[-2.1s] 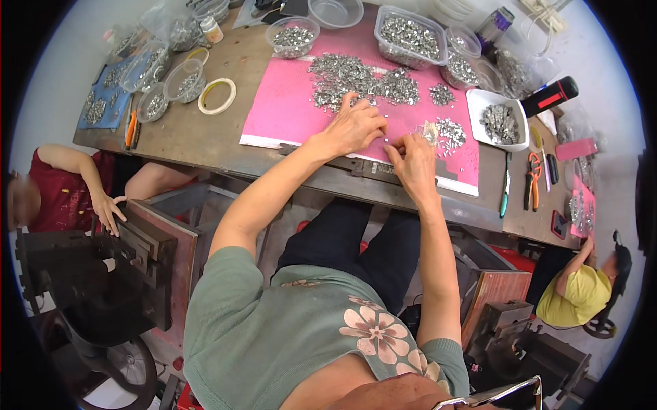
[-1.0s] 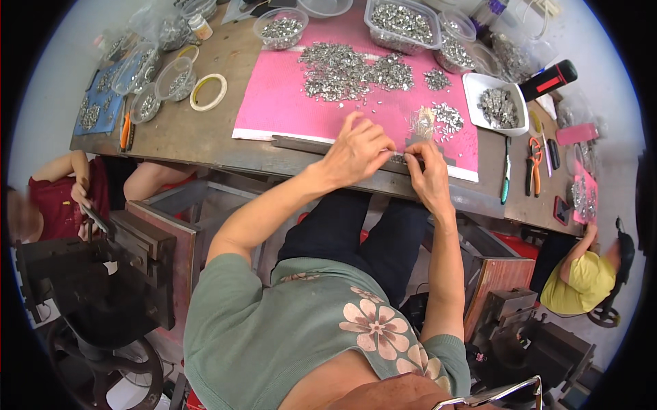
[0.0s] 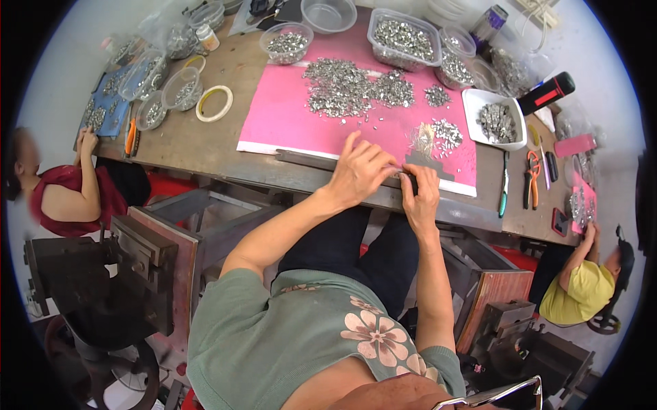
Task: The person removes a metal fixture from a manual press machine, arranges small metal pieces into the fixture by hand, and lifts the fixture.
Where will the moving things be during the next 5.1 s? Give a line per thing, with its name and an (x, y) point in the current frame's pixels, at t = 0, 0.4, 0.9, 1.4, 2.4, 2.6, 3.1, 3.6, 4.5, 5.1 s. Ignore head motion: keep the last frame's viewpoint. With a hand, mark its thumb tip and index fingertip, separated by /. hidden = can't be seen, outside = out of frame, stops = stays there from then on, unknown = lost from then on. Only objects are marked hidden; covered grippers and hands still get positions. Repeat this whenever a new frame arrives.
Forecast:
long dark metal fixture: (331, 164) (350, 169) (350, 169) (331, 163) (330, 163) (330, 164) (328, 163) (351, 169) (406, 181) (398, 185)
left hand: (392, 168)/(388, 159) (363, 120)/(362, 117) (362, 125)/(360, 120) (394, 168)/(392, 161) (385, 171)/(387, 165) (382, 171)/(384, 166) (382, 171)/(384, 166) (347, 165)/(347, 159) (395, 189)/(401, 174) (383, 190)/(393, 173)
right hand: (404, 175)/(406, 166) (392, 135)/(393, 131) (394, 137)/(398, 137) (412, 175)/(413, 173) (389, 128)/(391, 125) (381, 119)/(385, 117) (398, 130)/(400, 129) (412, 176)/(412, 171) (432, 181)/(437, 172) (431, 162)/(431, 158)

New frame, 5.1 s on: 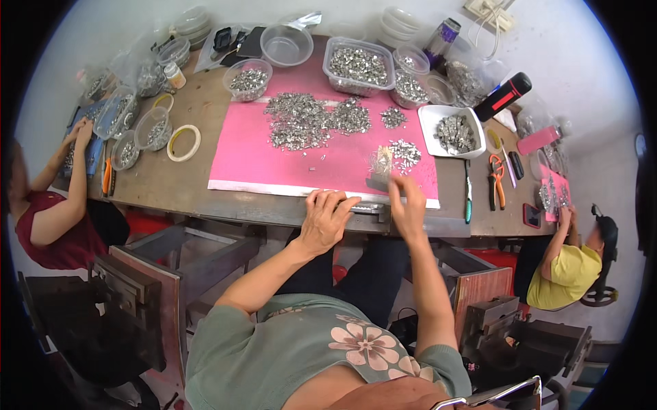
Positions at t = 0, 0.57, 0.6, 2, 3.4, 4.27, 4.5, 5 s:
long dark metal fixture: (363, 209) (363, 211) (362, 210) (346, 205) (346, 205) (346, 205) (347, 207) (336, 203)
left hand: (349, 215)/(357, 198) (349, 216)/(357, 202) (350, 216)/(357, 201) (312, 170)/(309, 167) (318, 170)/(316, 167) (335, 204)/(335, 199) (337, 206)/(338, 201) (333, 210)/(333, 194)
right hand: (393, 183)/(393, 179) (386, 128)/(388, 126) (387, 126)/(389, 126) (381, 205)/(382, 204) (346, 162)/(349, 160) (361, 186)/(363, 183) (355, 201)/(358, 197) (348, 205)/(349, 201)

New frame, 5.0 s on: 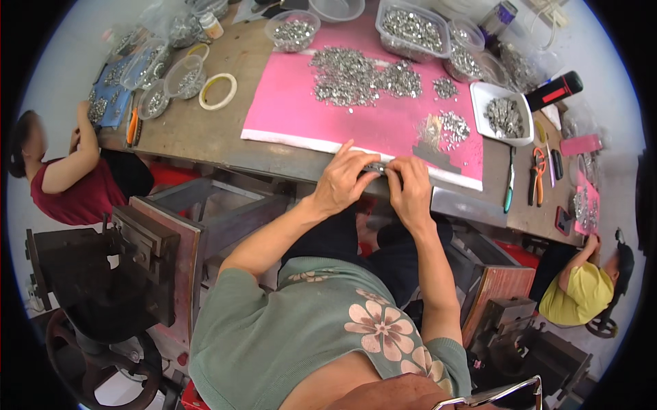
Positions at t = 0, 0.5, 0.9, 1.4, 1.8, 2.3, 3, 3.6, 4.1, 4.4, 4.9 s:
long dark metal fixture: (378, 168) (390, 173) (390, 173) (390, 173) (390, 173) (390, 173) (390, 173) (399, 176) (396, 178) (388, 172) (388, 172)
left hand: (374, 175)/(376, 158) (351, 110)/(348, 108) (353, 113)/(351, 110) (362, 132)/(360, 129) (363, 133)/(363, 131) (368, 147)/(367, 143) (384, 170)/(385, 166) (384, 180)/(388, 168) (385, 180)/(389, 167) (375, 118)/(375, 111) (377, 99)/(377, 95)
right hand: (390, 171)/(392, 168) (401, 134)/(398, 131) (382, 93)/(377, 90) (392, 101)/(389, 98) (395, 110)/(397, 108) (402, 138)/(399, 131) (399, 139)/(400, 136) (419, 178)/(421, 175) (415, 182)/(418, 179) (421, 143)/(419, 139) (398, 98)/(400, 96)

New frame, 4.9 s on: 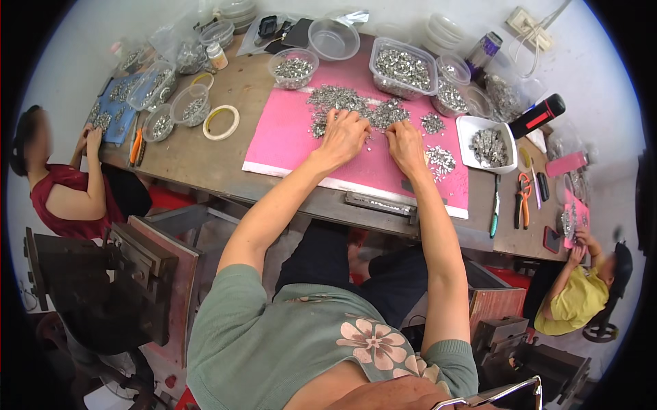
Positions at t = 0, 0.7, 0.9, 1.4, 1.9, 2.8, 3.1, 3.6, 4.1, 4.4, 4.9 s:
long dark metal fixture: (379, 205) (379, 205) (379, 205) (379, 205) (379, 205) (405, 208) stops
left hand: (367, 134)/(367, 131) (383, 130)/(379, 126) (385, 133)/(379, 128) (380, 128)/(382, 127) (382, 129)/(379, 127) (391, 204)/(390, 201) (390, 211)/(391, 206) (401, 173)/(401, 166) (399, 172)/(403, 166) (399, 171)/(406, 167) (392, 197)/(396, 189)
right hand: (387, 133)/(389, 131) (405, 203)/(407, 202) (403, 206)/(406, 205) (401, 206)/(402, 204) (413, 200)/(411, 197) (409, 203)/(408, 199) (410, 204)/(408, 200) (409, 203)/(407, 200) (416, 201)/(416, 197) (418, 182)/(420, 178) (416, 186)/(419, 185)

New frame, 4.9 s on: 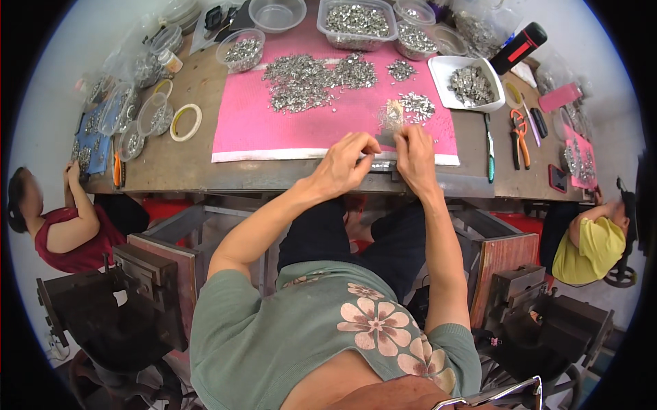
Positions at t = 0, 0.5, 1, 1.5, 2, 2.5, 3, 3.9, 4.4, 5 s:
long dark metal fixture: (376, 166) (376, 166) (376, 166) (376, 166) (364, 167) (357, 168) (349, 165) (342, 169) (323, 167) (323, 167)
left hand: (369, 156)/(372, 146) (373, 165)/(379, 148) (375, 164)/(384, 147) (376, 172)/(395, 155) (364, 162)/(367, 149) (366, 172)/(365, 159) (365, 172)/(364, 157) (365, 174)/(365, 157) (348, 145)/(349, 133) (319, 90)/(320, 86)
right hand: (396, 139)/(399, 137) (386, 162)/(389, 161) (386, 162)/(388, 160) (394, 164)/(395, 158) (396, 132)/(392, 127) (375, 114)/(372, 109) (384, 161)/(385, 159) (381, 166)/(381, 163) (382, 151)/(380, 145) (341, 98)/(343, 94)

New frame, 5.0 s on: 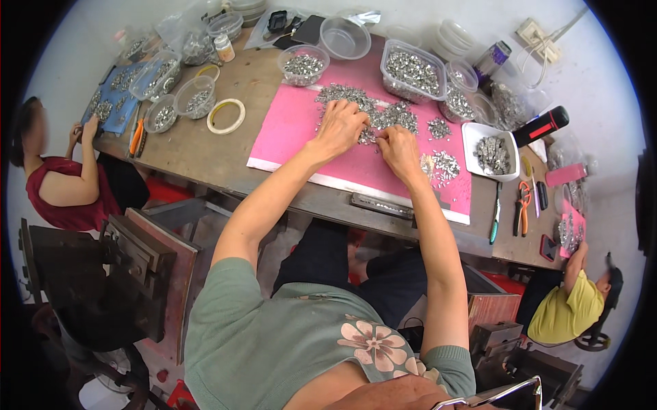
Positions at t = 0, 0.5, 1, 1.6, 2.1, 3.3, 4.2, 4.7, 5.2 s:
long dark metal fixture: (383, 207) (383, 207) (383, 207) (383, 207) (383, 207) (383, 207) (398, 211) (385, 205) (377, 204)
left hand: (364, 127)/(365, 123) (370, 131)/(371, 127) (368, 167)/(370, 165) (368, 174)/(367, 170) (370, 175)/(368, 172) (386, 206)/(388, 203) (385, 214)/(388, 206) (381, 212)/(388, 193) (369, 140)/(370, 134)
right hand: (380, 139)/(382, 136) (379, 138)/(384, 136) (398, 202)/(400, 201) (392, 203)/(393, 201) (379, 136)/(376, 130) (401, 183)/(402, 178) (403, 205)/(405, 202) (396, 209)/(399, 206) (401, 180)/(400, 175)

